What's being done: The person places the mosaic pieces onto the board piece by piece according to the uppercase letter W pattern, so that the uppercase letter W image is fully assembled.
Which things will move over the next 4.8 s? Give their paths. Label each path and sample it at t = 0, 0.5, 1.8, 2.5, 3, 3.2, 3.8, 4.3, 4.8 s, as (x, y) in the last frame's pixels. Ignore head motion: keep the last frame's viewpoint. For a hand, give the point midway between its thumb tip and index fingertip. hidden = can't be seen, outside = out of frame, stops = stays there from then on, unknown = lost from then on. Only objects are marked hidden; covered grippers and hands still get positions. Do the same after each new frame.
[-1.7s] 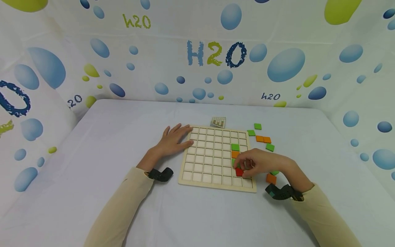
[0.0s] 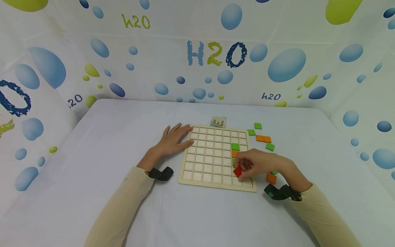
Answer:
right hand: (234, 175) (233, 173) (234, 167) (246, 160) (256, 159) (259, 159) (264, 157) stops

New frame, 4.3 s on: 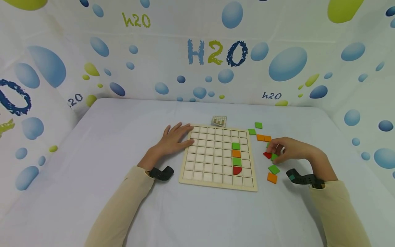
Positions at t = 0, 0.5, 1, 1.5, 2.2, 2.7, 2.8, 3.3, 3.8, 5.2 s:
green square tile: (274, 157) (273, 157) (270, 153) (265, 154) (255, 156) (251, 156) (251, 156) (247, 158) (242, 161) (228, 171)
right hand: (265, 159) (265, 159) (263, 157) (258, 157) (248, 158) (244, 159) (244, 159) (240, 161) (234, 164) (221, 175)

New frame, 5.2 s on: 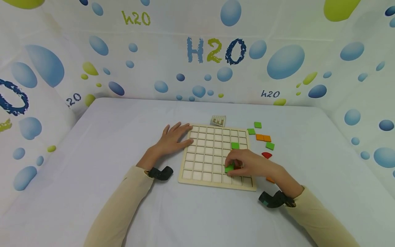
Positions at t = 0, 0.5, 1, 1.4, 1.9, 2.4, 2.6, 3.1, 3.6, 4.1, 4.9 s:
right hand: (222, 172) (221, 174) (220, 175) (222, 174) (226, 169) (231, 160) (235, 157) (240, 150) (244, 147) (247, 144) (252, 139)

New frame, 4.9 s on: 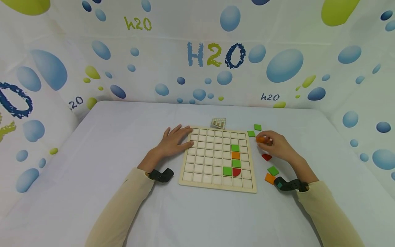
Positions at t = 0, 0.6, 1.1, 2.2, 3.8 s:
orange square tile: (260, 140) (259, 142) (259, 143) (252, 149) (238, 151)
right hand: (253, 141) (252, 145) (252, 147) (244, 150) (229, 156)

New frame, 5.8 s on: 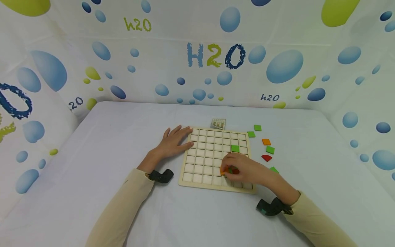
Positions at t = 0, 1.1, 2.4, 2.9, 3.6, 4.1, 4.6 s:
right hand: (219, 174) (212, 172) (218, 168) (224, 165) (239, 162) (248, 158) (255, 156)

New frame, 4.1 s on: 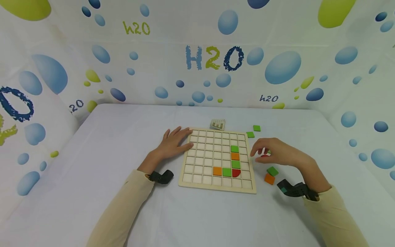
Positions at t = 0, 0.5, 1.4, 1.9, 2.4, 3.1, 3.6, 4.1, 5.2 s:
green square tile: (269, 152) (269, 152) (269, 149) (268, 152) (269, 153) (264, 158) (260, 160) (256, 161) (250, 156)
right hand: (249, 160) (255, 157) (262, 152) (261, 154) (262, 155) (259, 159) (254, 161) (251, 162) (242, 159)

